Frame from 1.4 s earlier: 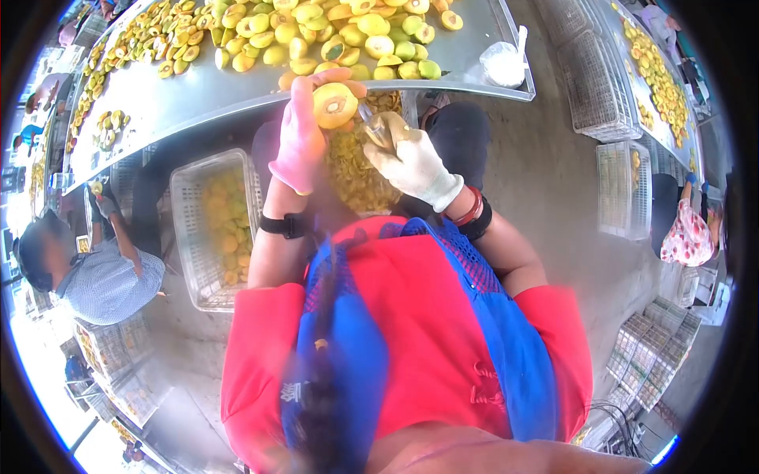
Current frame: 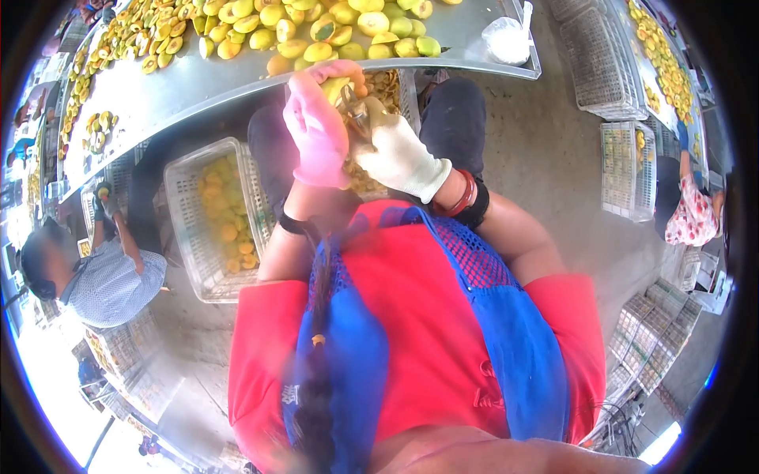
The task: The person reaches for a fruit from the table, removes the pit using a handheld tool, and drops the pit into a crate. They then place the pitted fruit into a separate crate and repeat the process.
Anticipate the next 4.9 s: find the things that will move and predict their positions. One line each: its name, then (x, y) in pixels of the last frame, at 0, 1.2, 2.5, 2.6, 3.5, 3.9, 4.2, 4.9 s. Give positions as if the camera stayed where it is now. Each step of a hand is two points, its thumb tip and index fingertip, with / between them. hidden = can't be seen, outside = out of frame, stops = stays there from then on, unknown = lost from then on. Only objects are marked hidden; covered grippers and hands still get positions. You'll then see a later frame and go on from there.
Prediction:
metal pitting tool: (357, 116) (357, 126) (365, 136) (373, 131) (371, 126) (341, 112) (350, 122) (345, 139)
yellow peach half: (339, 92) (335, 101) (214, 139) hidden hidden hidden hidden hidden
yellow peach half: (292, 47) (292, 47) (292, 47) (292, 47) (288, 48) (311, 95) (325, 96) (334, 112)
left hand: (306, 71)/(343, 73) (282, 75)/(352, 84) (189, 130)/(208, 130) (189, 147)/(189, 153) (290, 43)/(284, 40) (271, 75)/(314, 64) (293, 85)/(325, 71) (288, 96)/(344, 92)
right hand: (351, 141)/(356, 116) (348, 149)/(352, 127) (357, 161)/(359, 160) (363, 150)/(366, 151) (361, 140)/(368, 145) (335, 131)/(345, 118) (337, 140)/(339, 124) (338, 168)/(345, 166)

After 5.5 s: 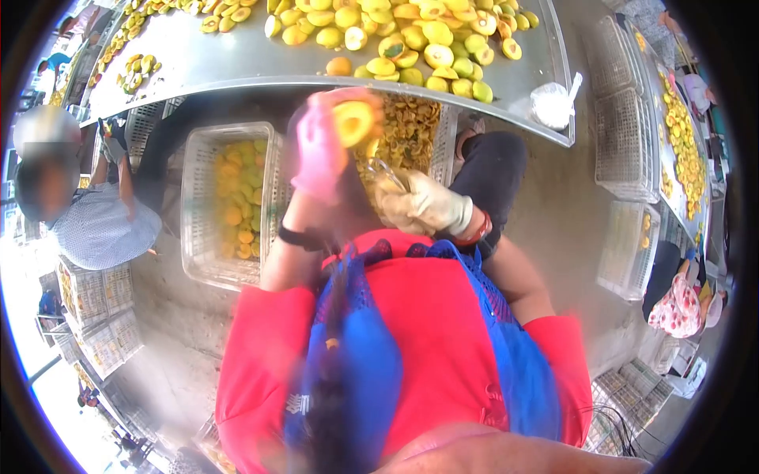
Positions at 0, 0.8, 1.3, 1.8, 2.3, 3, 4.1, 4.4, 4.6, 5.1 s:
metal pitting tool: (387, 175) (401, 161) (408, 134) (396, 135) (398, 144) (395, 166) (425, 156) (421, 139) (416, 141) (408, 148)
orange-tinted peach half: (339, 66) (352, 69) (363, 71) (386, 106) (391, 117) (295, 117) hidden hidden hidden hidden
peach half with dark center: (393, 46) (393, 46) (393, 46) (393, 46) (393, 46) (393, 46) (392, 50) (385, 96) (385, 113) (398, 118)
left hand: (313, 94)/(358, 99) (342, 75)/(348, 61) (348, 53)/(374, 52) (359, 85)/(395, 89) (367, 94)/(399, 99) (263, 99)/(292, 90) (383, 39)/(393, 34) (354, 74)/(387, 68) (360, 94)/(392, 80) (369, 92)/(410, 99)
right hand: (385, 203)/(396, 201) (395, 178)/(399, 171) (395, 149)/(400, 150) (384, 153)/(388, 142) (384, 167)/(386, 172) (385, 187)/(387, 186) (415, 172)/(420, 167) (410, 158)/(419, 146) (406, 161)/(418, 144) (396, 164)/(399, 147)

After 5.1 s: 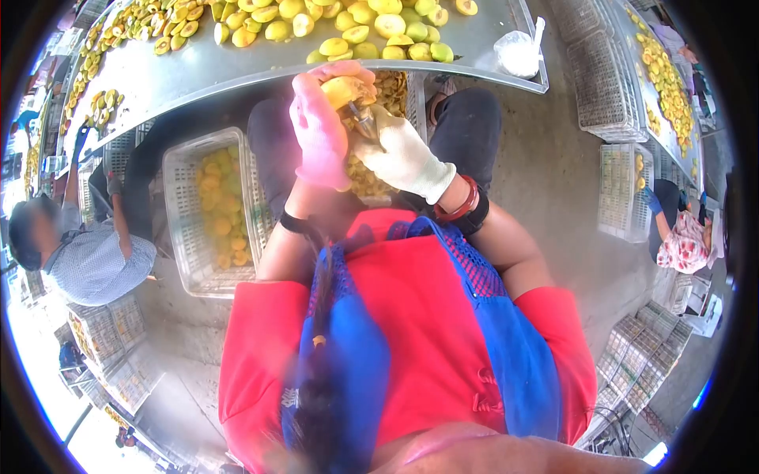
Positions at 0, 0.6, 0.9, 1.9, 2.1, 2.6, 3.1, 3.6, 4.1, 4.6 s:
metal pitting tool: (363, 121) (365, 134) (370, 135) (378, 105) (377, 106) (381, 107) (394, 109) (383, 113) (388, 115) (393, 129)
peach half with dark center: (343, 92) (358, 101) (362, 101) (345, 112) (347, 112) (357, 113) (338, 111) (346, 116) (310, 136) hidden
left hand: (307, 73)/(352, 70) (327, 75)/(374, 83) (317, 64)/(379, 82) (317, 69)/(358, 86) (321, 69)/(362, 89) (338, 76)/(362, 84) (306, 71)/(346, 77) (314, 71)/(363, 92) (296, 97)/(309, 101) (311, 55)/(296, 50)
right hand: (354, 140)/(354, 121) (350, 153)/(345, 145) (358, 163)/(364, 159) (383, 122)/(385, 102) (384, 125)/(386, 104) (388, 126)/(391, 110) (394, 126)/(397, 109) (390, 132)/(394, 114) (395, 129)/(398, 116) (397, 140)/(402, 134)

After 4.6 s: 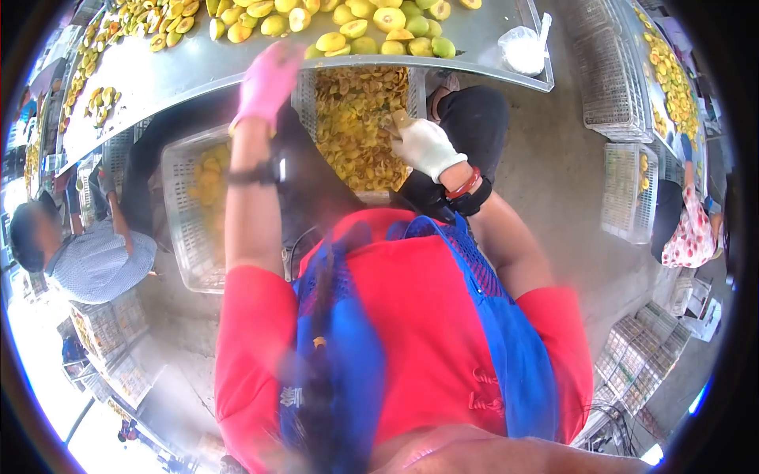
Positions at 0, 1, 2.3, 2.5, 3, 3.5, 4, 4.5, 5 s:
metal pitting tool: (391, 127) (370, 113) (369, 140) (373, 137) (372, 159) (373, 153) (393, 140) (391, 114) (383, 120)
yellow peach half: (330, 43) (353, 94) (357, 112) (360, 112) (366, 120) hidden hidden hidden hidden
small yellow-green peach half: (337, 52) (337, 52) (337, 52) (337, 52) (337, 52) (337, 52) (341, 44) (354, 67) (376, 102)
left hand: (304, 52)/(290, 46) (321, 60)/(364, 67) (314, 78)/(364, 85) (315, 81)/(372, 90) (326, 95)/(377, 102) (201, 124)/(185, 133) (351, 49)/(326, 38) (348, 51)/(363, 50) (343, 79)/(379, 80)
right hand: (395, 138)/(401, 132) (368, 133)/(379, 111) (361, 165)/(358, 156) (366, 161)/(363, 148) (362, 180)/(368, 178) (368, 178)/(374, 174) (386, 160)/(391, 158) (382, 137)/(391, 117) (373, 144)/(385, 122)

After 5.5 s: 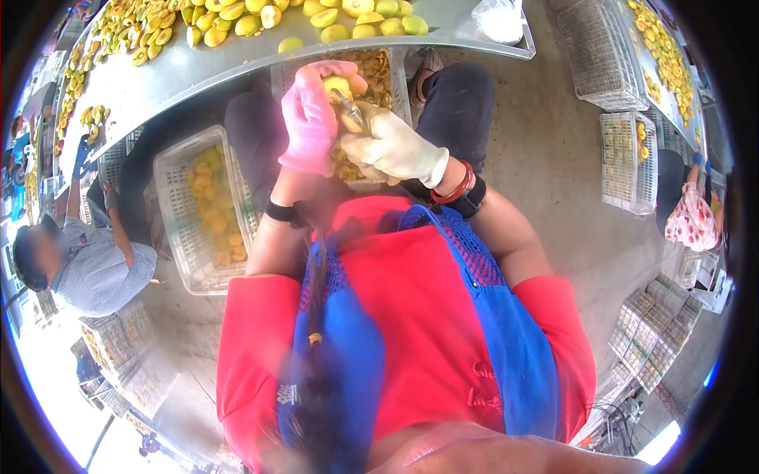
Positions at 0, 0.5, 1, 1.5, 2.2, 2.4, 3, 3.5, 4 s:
metal pitting tool: (351, 113) (352, 120) (341, 141) (315, 147) (327, 131) (346, 136) (355, 118) (356, 110) (304, 106)
small yellow-green peach half: (337, 89) (338, 97) (260, 106) (247, 132) (250, 122) (172, 149) hidden hidden hidden
yellow-green peach half: (291, 45) (291, 45) (291, 45) (291, 45) (291, 45) (291, 45) (281, 35) (270, 24) (271, 99)
left hand: (305, 66)/(346, 71) (312, 74)/(354, 79) (219, 91)/(276, 75) (224, 114)/(270, 101) (232, 107)/(284, 89) (181, 141)/(194, 127) (300, 43)/(286, 42) (253, 13)/(276, 10) (216, 85)/(287, 70)
right hand: (344, 145)/(336, 130) (343, 154)/(348, 152) (339, 163)/(337, 149) (320, 160)/(322, 141) (333, 153)/(328, 132) (343, 146)/(342, 127) (358, 136)/(356, 122) (349, 123)/(355, 108) (307, 129)/(313, 104)

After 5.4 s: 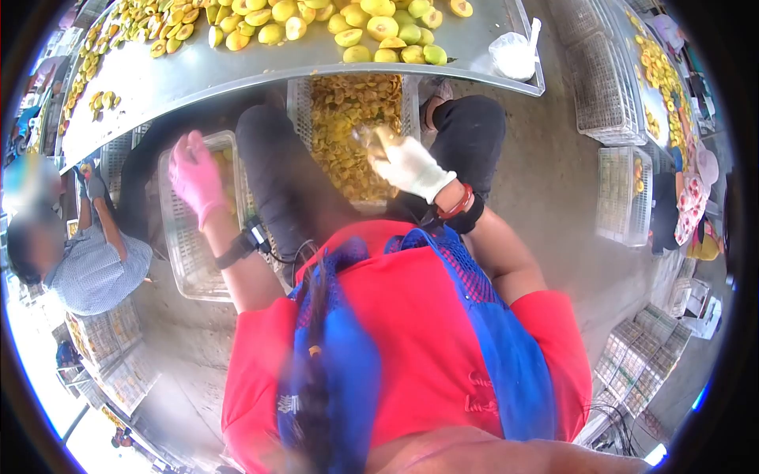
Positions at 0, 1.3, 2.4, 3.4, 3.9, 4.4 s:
metal pitting tool: (370, 141) (392, 27) (363, 125) (362, 129) (364, 150) (355, 171)
yellow peach half: (349, 38) (302, 36) (343, 99) (341, 104) (355, 116) (269, 133)
left hand: (195, 134)/(183, 139) (304, 30)/(302, 24) (311, 92)/(343, 75) (328, 116)/(341, 81) (330, 109)/(356, 92) (229, 123)/(261, 108)
right hand: (371, 157)/(374, 138) (385, 41)/(392, 38) (351, 142)/(358, 130) (350, 155)/(353, 131) (351, 175)/(350, 170) (353, 205)/(356, 202)

